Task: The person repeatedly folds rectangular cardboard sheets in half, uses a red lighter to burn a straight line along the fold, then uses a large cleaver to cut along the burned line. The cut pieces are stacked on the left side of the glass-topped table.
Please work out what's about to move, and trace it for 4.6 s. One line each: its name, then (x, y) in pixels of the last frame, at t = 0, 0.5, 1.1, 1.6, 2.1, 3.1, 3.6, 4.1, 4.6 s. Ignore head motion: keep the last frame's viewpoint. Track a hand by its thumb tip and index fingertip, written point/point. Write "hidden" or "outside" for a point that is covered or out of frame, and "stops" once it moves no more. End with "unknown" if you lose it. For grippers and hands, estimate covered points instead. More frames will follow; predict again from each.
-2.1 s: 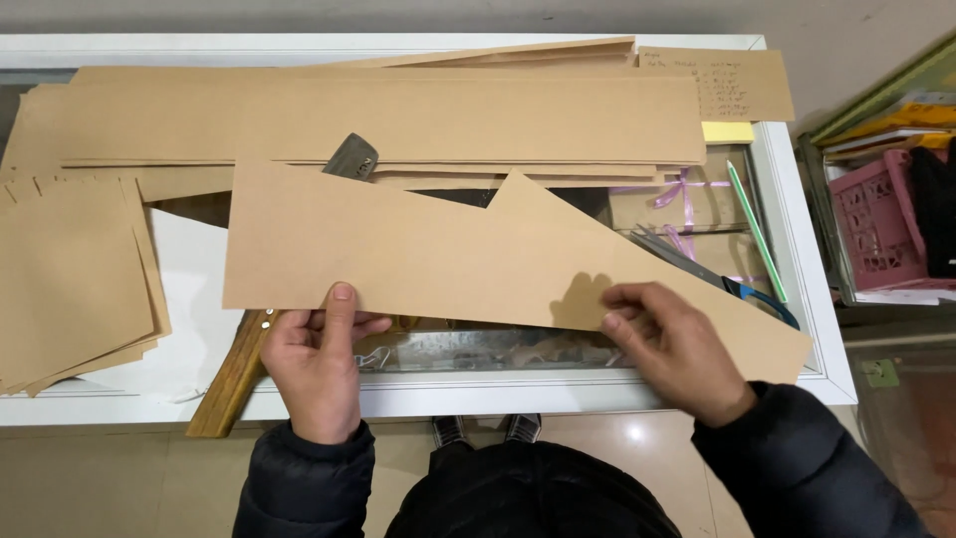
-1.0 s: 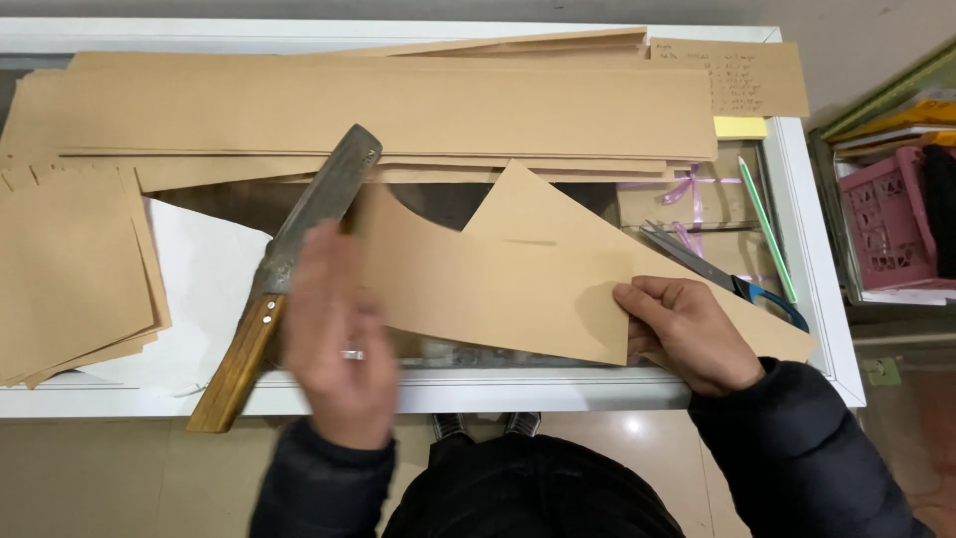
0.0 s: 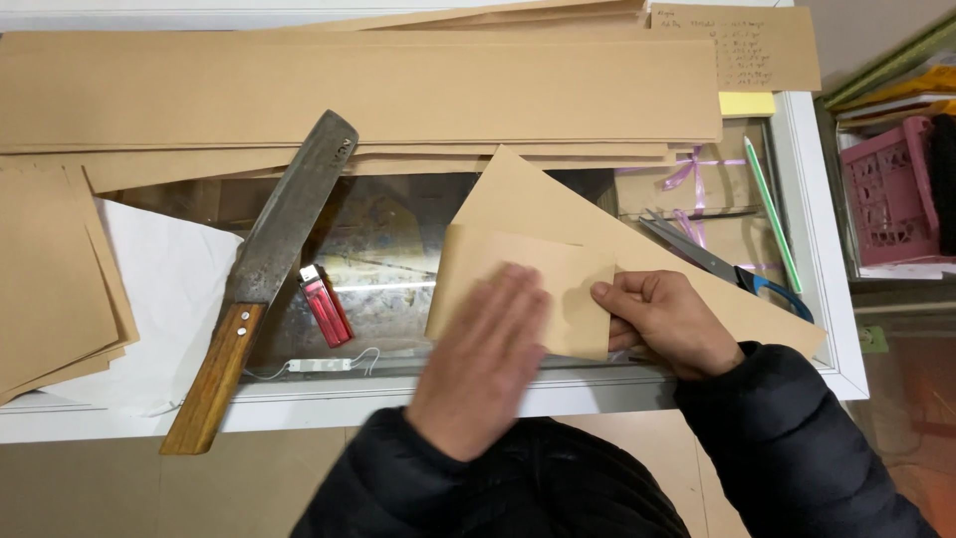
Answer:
red lighter: (326, 306) (326, 306) (326, 306) (326, 306) (326, 306) (318, 294) (376, 270) (423, 255) (423, 220)
left hand: (537, 346)/(544, 295) (457, 319)/(455, 261) (456, 319)/(456, 260) (454, 319)/(455, 261) (459, 322)/(458, 269) (346, 312)/(313, 280) (392, 298)/(380, 269) (432, 276)/(431, 252) (430, 236)/(423, 214)
right hand: (593, 287)/(609, 315) (595, 287)/(609, 316) (595, 288)/(616, 318) (594, 287)/(619, 317) (618, 272)/(620, 296) (485, 313)/(480, 274) (463, 337)/(450, 287) (458, 348)/(448, 294) (467, 340)/(458, 288)

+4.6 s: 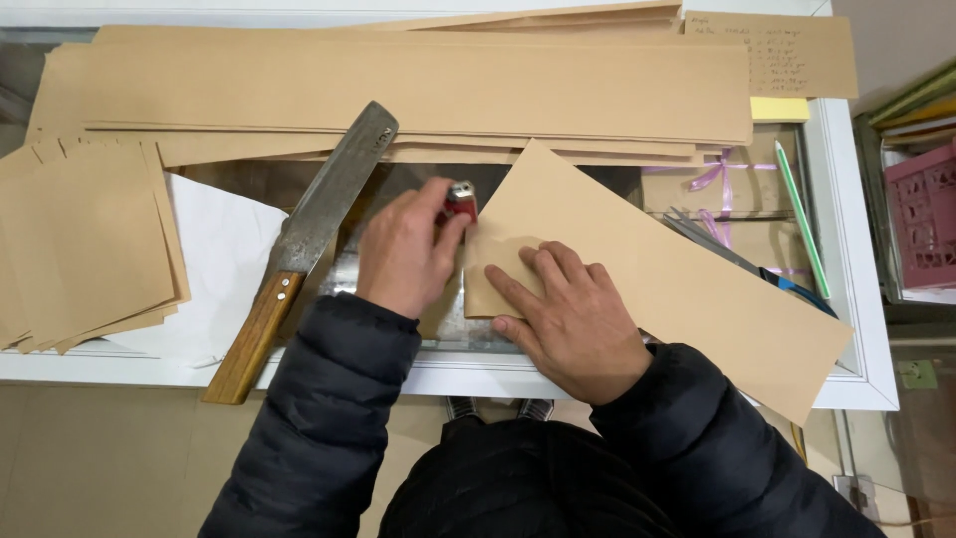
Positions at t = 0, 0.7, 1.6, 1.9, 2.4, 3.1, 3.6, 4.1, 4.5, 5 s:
brown cardboard sheet: (541, 272) (541, 276) (538, 272) (542, 276) (553, 254) (518, 260) (572, 269) (636, 250) (674, 245) (672, 248)
red lighter: (459, 206) (456, 316) (466, 215) (459, 302) (402, 300) (409, 310) (415, 319) stops
cleaver with wooden handle: (303, 244) (303, 244) (303, 244) (303, 244) (303, 244) (303, 244) (303, 244) (303, 237) (423, 271) (421, 274)
left hand: (464, 221)/(459, 201) (458, 330)/(464, 310) (469, 235)/(463, 215) (465, 322)/(466, 303) (410, 311)/(382, 266) (440, 278)/(428, 246) (382, 271)/(363, 237) (310, 285)/(266, 246) (410, 320)/(374, 281) (409, 325)/(374, 283)
right hand: (493, 322)/(487, 274) (494, 316)/(492, 276) (505, 318)/(502, 270) (515, 308)/(514, 261) (554, 294)/(577, 209) (564, 247)/(562, 229) (589, 294)/(580, 301) (661, 262)/(636, 262) (695, 260)/(668, 260) (691, 264)/(663, 257)

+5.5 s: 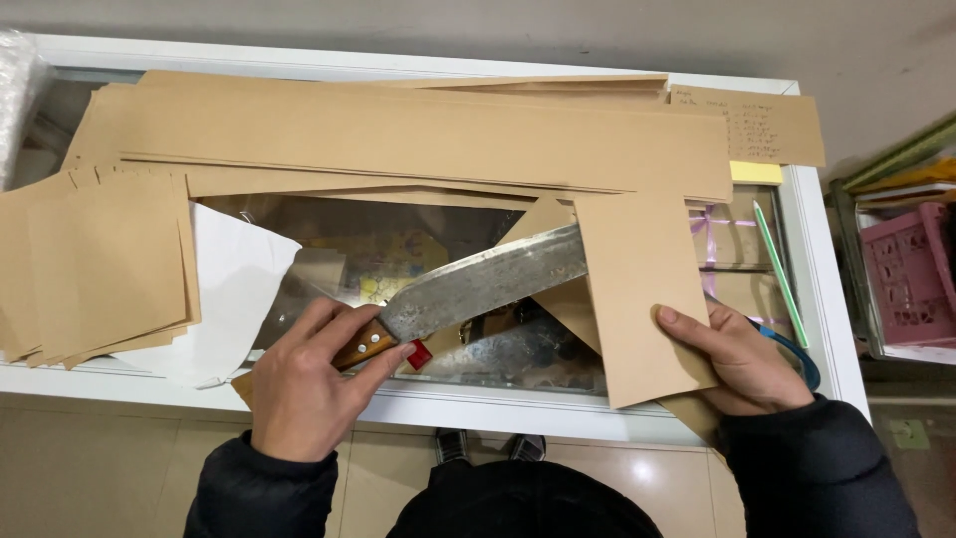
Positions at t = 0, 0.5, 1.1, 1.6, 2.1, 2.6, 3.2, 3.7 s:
brown cardboard sheet: (645, 299) (579, 320) (610, 318) (595, 321) (608, 334) (577, 357) (609, 364) (573, 375)
cleaver with wooden handle: (424, 306) (490, 297) (469, 301) (472, 309) (447, 315) (483, 325) (420, 322) (477, 319)
left hand: (408, 351)/(378, 310) (480, 328)/(451, 296) (449, 343)/(420, 302) (452, 351)/(419, 306) (422, 355)/(398, 305) (468, 357)/(440, 314) (397, 360)/(373, 314) (460, 353)/(439, 309)
right hand: (661, 314)/(643, 299) (599, 345)/(584, 343) (634, 337)/(617, 328) (619, 343)/(602, 339) (630, 354)/(618, 358) (600, 372)/(589, 377) (635, 375)/(625, 383) (598, 390)/(576, 383)

